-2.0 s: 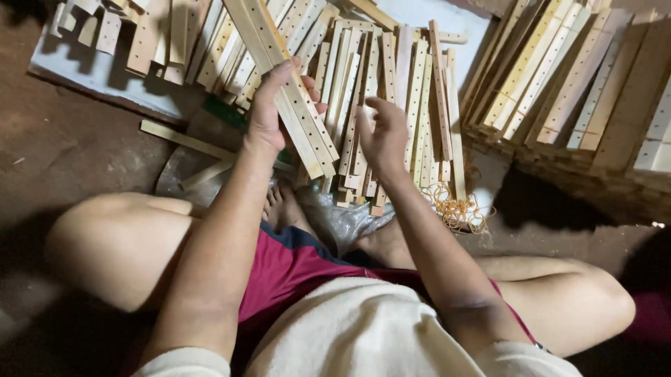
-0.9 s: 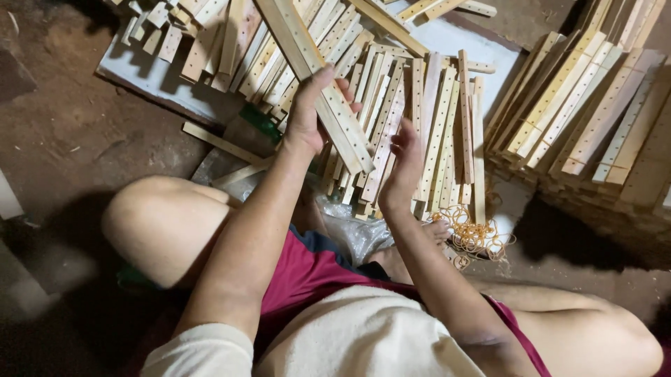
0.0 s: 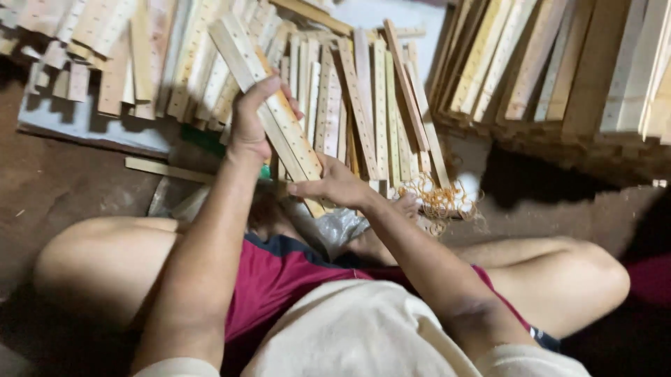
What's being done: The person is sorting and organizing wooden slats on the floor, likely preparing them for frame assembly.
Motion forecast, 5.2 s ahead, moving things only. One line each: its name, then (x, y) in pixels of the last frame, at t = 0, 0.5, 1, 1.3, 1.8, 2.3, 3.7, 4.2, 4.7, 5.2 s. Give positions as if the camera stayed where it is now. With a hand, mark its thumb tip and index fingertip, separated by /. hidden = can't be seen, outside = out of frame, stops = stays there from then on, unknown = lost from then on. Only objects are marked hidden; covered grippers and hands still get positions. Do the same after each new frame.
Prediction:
bundle of pale drilled wooden slats: (267, 110) (314, 116) (346, 122) (370, 144) (347, 163) (367, 123) (283, 75) (326, 151) (351, 141) (378, 148)
orange rubber band: hidden hidden (452, 115) (401, 129) (400, 92) (405, 90) (215, 15) (281, 139) (323, 218) (338, 224)
left hand: (274, 74)/(277, 75) (319, 82)/(322, 67) (365, 99)/(364, 85) (397, 135)/(394, 125) (376, 168)/(371, 161) (375, 150)/(370, 111) (266, 33)/(274, 25) (371, 178)/(371, 132) (372, 108)/(359, 122) (407, 124)/(393, 118)
right hand: (287, 192)/(296, 174) (450, 143)/(467, 155) (462, 124)/(461, 122) (397, 131)/(401, 130) (428, 61)/(414, 83) outside (351, 152)/(334, 127) (390, 166)/(371, 145) (439, 147)/(452, 140) (436, 119)/(436, 121)

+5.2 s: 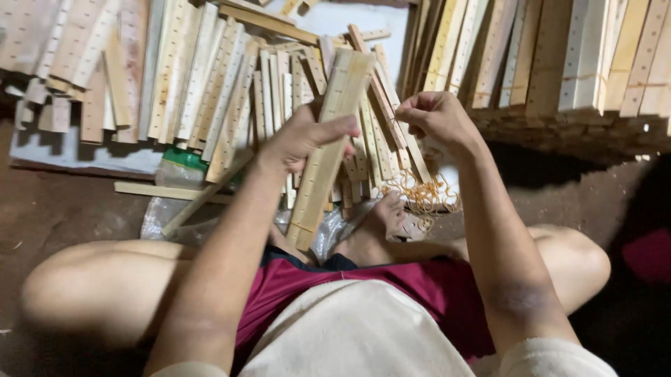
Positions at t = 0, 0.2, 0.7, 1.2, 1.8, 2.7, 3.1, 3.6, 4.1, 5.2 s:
bundle of pale drilled wooden slats: (330, 149) (333, 156) (311, 168) (303, 127) (404, 55) (467, 20) (460, 39) stops
orange rubber band: (303, 227) (299, 233) (316, 219) (332, 206) hidden hidden (453, 81) stops
orange rubber band: (396, 117) (372, 121) (374, 106) hidden hidden hidden hidden hidden hidden hidden
bunch of pinkish drilled wooden slats: hidden hidden hidden hidden hidden hidden hidden (318, 96) (242, 110) (225, 121)
left hand: (359, 123)/(352, 119) (372, 129)/(366, 128) (345, 176)/(339, 166) (297, 38)/(290, 47) (422, 77)/(382, 65) (446, 59)/(438, 58) (317, 43)/(339, 58) (303, 88)/(311, 103) (241, 90)/(259, 103) (213, 104)/(245, 116)
right hand: (400, 116)/(401, 118) (376, 119)/(376, 120) (398, 86)/(370, 88) (299, 185)/(308, 160) (381, 110)/(397, 105) (464, 66)/(466, 73) (363, 126)/(367, 125) (334, 145)/(340, 147) (299, 162)/(305, 164) (289, 167)/(281, 175)

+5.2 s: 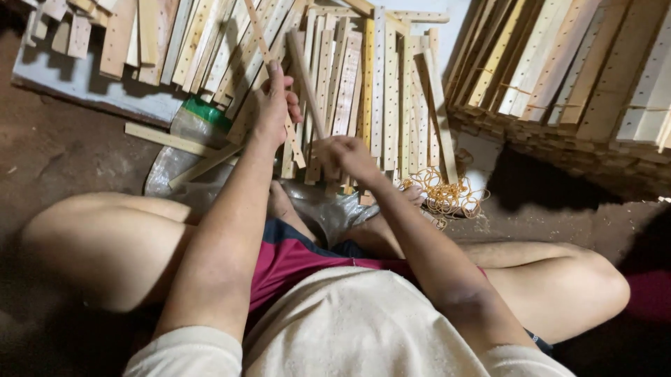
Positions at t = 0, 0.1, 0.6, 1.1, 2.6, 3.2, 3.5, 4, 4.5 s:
bunch of pinkish drilled wooden slats: (276, 84) (274, 85) (284, 88) (283, 84) (299, 82) (267, 64) (251, 60) (251, 65) (243, 69)
left hand: (271, 63)/(294, 83) (267, 64)/(293, 80) (273, 65)/(303, 80) (273, 52)/(297, 73) (310, 67)/(319, 79) (268, 15)/(274, 23) (222, 7)/(226, 14) (229, 14)/(236, 23) (223, 22)/(219, 24)
right hand: (330, 144)/(318, 151) (355, 138)/(351, 150) (347, 127)/(343, 135) (311, 124)/(311, 151) (326, 128)/(330, 123) (295, 111)/(291, 110) (314, 153)/(328, 160) (352, 144)/(351, 146) (301, 105)/(315, 120)

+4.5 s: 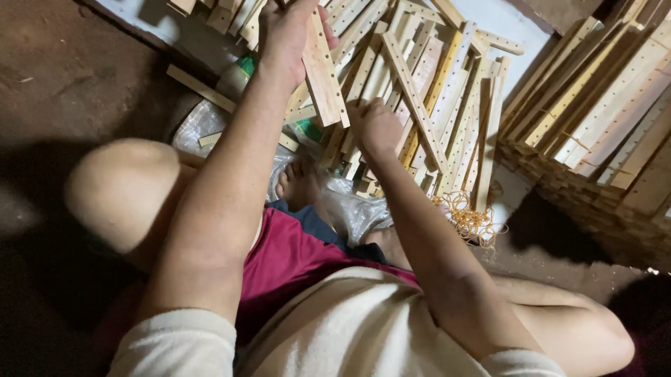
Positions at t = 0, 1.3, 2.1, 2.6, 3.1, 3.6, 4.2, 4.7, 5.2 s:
bunch of pinkish drilled wooden slats: (317, 52) (318, 55) (308, 38) (314, 44) (307, 40) outside outside outside outside
left hand: outside outside/(325, 6) outside/(308, 0) (312, 3)/(316, 13) (265, 1)/(273, 10) outside outside outside outside
right hand: (356, 103)/(364, 122) (367, 121)/(372, 145) (373, 115)/(374, 131) (425, 124)/(422, 129) (341, 147)/(341, 139) (335, 156)/(334, 155) (336, 90)/(334, 89) (336, 84)/(331, 89) (316, 42)/(317, 60)

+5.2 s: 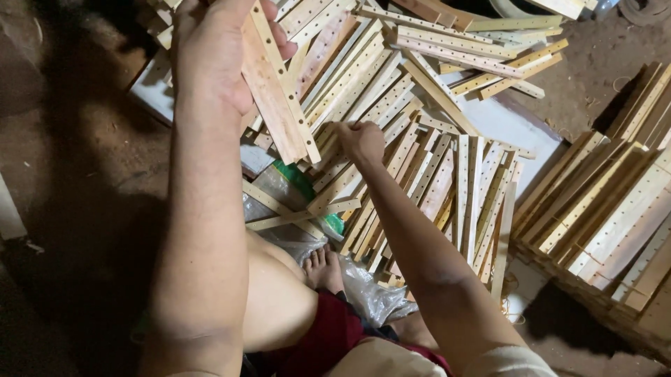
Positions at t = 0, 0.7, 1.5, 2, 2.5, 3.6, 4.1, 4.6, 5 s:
bunch of pinkish drilled wooden slats: (264, 68) (282, 76) (294, 52) (327, 54) (370, 55) (362, 73) (383, 48) (410, 55) (393, 72)
tan drilled wooden slat: (440, 99) (440, 99) (440, 99) (440, 99) (440, 99) (436, 101) outside outside (480, 213)
thin pink drilled wooden slat: (459, 59) (459, 59) (462, 67) (411, 156) (418, 155) stops
left hand: outside outside outside/(301, 9) outside/(343, 21) (401, 5)/(384, 23) (388, 16)/(383, 30) (410, 23)/(406, 29) (450, 28)/(425, 62) (429, 19)/(418, 25)
right hand: (342, 127)/(342, 143) (340, 108)/(336, 113) (459, 68)/(447, 74) (393, 170)/(386, 184) (482, 105)/(474, 110) (448, 143)/(453, 146) (547, 133)/(554, 101) (515, 180)/(498, 158) (423, 236)/(421, 253)

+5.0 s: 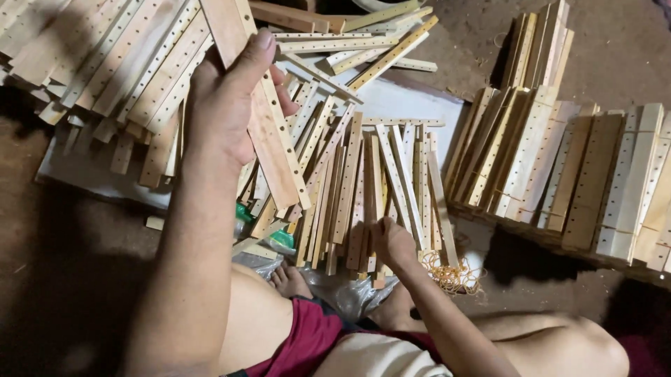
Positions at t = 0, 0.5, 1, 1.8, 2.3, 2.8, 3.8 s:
bunch of pinkish drilled wooden slats: (259, 94) (239, 78) (229, 86) (233, 105) (231, 88) (257, 111) (257, 82)
tan drilled wooden slat: (376, 194) (349, 164) stops
thin whitish wooden slat: (323, 79) (310, 66) (307, 91) (306, 165) (311, 157) stops
thin pale wooden slat: hidden hidden (346, 58) (346, 58) (366, 48) (356, 111) hidden
left hand: (264, 41)/(266, 46) (239, 21)/(254, 50) (227, 27)/(240, 45) (225, 38)/(236, 44) (234, 36)/(249, 51) (265, 63)/(267, 72) (274, 45)/(274, 60)
right hand: (375, 221)/(380, 237) (346, 96)/(351, 78) (359, 141)/(353, 144) (345, 225)/(349, 231) (331, 93)/(350, 106) (363, 165)/(365, 177) (370, 74)/(363, 90)

